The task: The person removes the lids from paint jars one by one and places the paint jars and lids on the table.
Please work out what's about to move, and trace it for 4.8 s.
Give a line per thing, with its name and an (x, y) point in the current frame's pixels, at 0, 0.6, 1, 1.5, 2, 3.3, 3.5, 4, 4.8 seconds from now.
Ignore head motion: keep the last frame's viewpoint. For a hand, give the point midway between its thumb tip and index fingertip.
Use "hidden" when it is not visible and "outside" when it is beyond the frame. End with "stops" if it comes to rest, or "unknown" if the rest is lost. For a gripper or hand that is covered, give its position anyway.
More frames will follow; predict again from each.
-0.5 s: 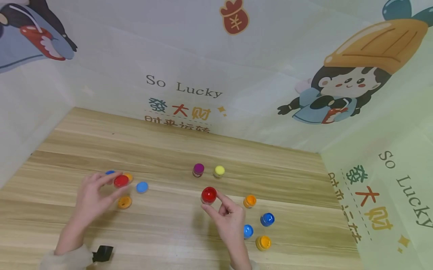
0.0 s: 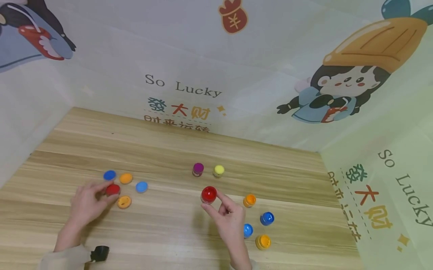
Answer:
red paint jar: (209, 195) (209, 195) (218, 195) (234, 200) (250, 207) (280, 219) (286, 222) (288, 225) (282, 221)
left hand: (118, 185) (118, 186) (121, 183) (156, 167) (175, 164) (194, 165) (195, 165) (196, 166) (194, 159)
right hand: (202, 191) (202, 191) (210, 191) (225, 198) (239, 205) (269, 216) (274, 219) (277, 221) (272, 217)

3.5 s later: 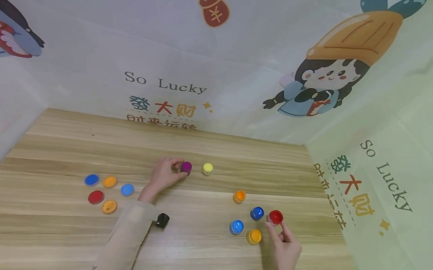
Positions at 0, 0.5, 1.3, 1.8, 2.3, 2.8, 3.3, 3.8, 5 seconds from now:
purple lid: (186, 167) (186, 167) (184, 159) (182, 158) (188, 171) (199, 189) (204, 193) (204, 193) (203, 187)
purple paint jar: (185, 171) (185, 172) (183, 164) (181, 164) (187, 176) (197, 193) (203, 196) (202, 197) (201, 192)
left hand: (183, 165) (184, 165) (181, 159) (180, 159) (185, 171) (196, 187) (201, 191) (203, 192) (203, 185)
right hand: (264, 214) (267, 216) (262, 212) (263, 211) (243, 198) (209, 196) (197, 191) (198, 193) (196, 187)

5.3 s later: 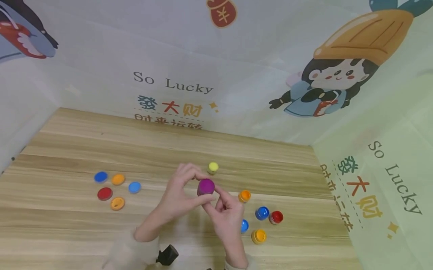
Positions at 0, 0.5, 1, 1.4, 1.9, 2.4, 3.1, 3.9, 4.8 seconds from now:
purple lid: (206, 186) (205, 189) (205, 192) (205, 187) (204, 188) (202, 188) (202, 188) (201, 189) (165, 164)
purple paint jar: (205, 191) (204, 193) (204, 195) (204, 191) (203, 192) (201, 193) (201, 193) (200, 193) (218, 185)
left hand: (208, 184) (206, 187) (205, 188) (206, 185) (203, 186) (202, 187) (203, 185) (201, 188) (167, 164)
right hand: (200, 187) (199, 189) (199, 190) (199, 187) (197, 188) (196, 189) (196, 189) (195, 189) (211, 184)

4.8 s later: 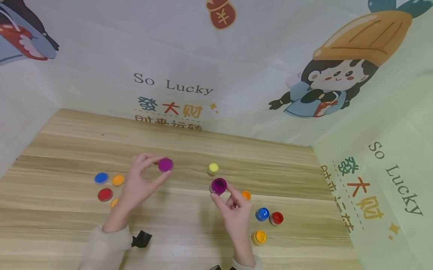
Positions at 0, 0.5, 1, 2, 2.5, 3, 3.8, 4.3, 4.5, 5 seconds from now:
purple lid: (165, 164) (149, 158) (148, 164) (146, 167) stops
purple paint jar: (218, 186) (221, 184) (223, 184) (227, 171) (260, 170) (262, 165) (255, 160) (257, 163) stops
left hand: (167, 164) (151, 157) (148, 162) (147, 163) (148, 164) (174, 155) (208, 163) stops
right hand: (211, 185) (215, 183) (217, 183) (223, 171) (252, 170) (255, 165) (247, 159) (249, 161) stops

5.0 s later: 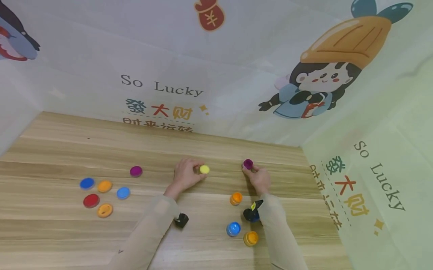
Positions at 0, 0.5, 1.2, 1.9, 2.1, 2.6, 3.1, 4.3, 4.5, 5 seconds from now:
yellow lid: (204, 170) (205, 168) (207, 161) (207, 167) (206, 169) (205, 169) (201, 166) (197, 168) (196, 169) (192, 169)
yellow paint jar: (204, 174) (204, 172) (207, 166) (207, 171) (205, 173) (204, 173) (202, 171) (196, 172) (194, 174) (192, 175)
right hand: (239, 165) (238, 160) (206, 164) (202, 169) (201, 172) (199, 170) (196, 169) (192, 172) stops

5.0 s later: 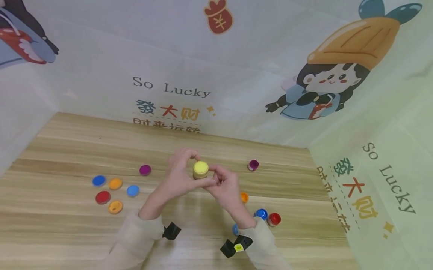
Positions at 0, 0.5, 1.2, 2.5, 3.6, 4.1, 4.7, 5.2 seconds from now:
yellow lid: (201, 167) (200, 168) (199, 170) (183, 158) (135, 162) (132, 167) (129, 167) hidden
left hand: (203, 167) (200, 166) (199, 170) (184, 158) (138, 161) (135, 163) (139, 157) (164, 155)

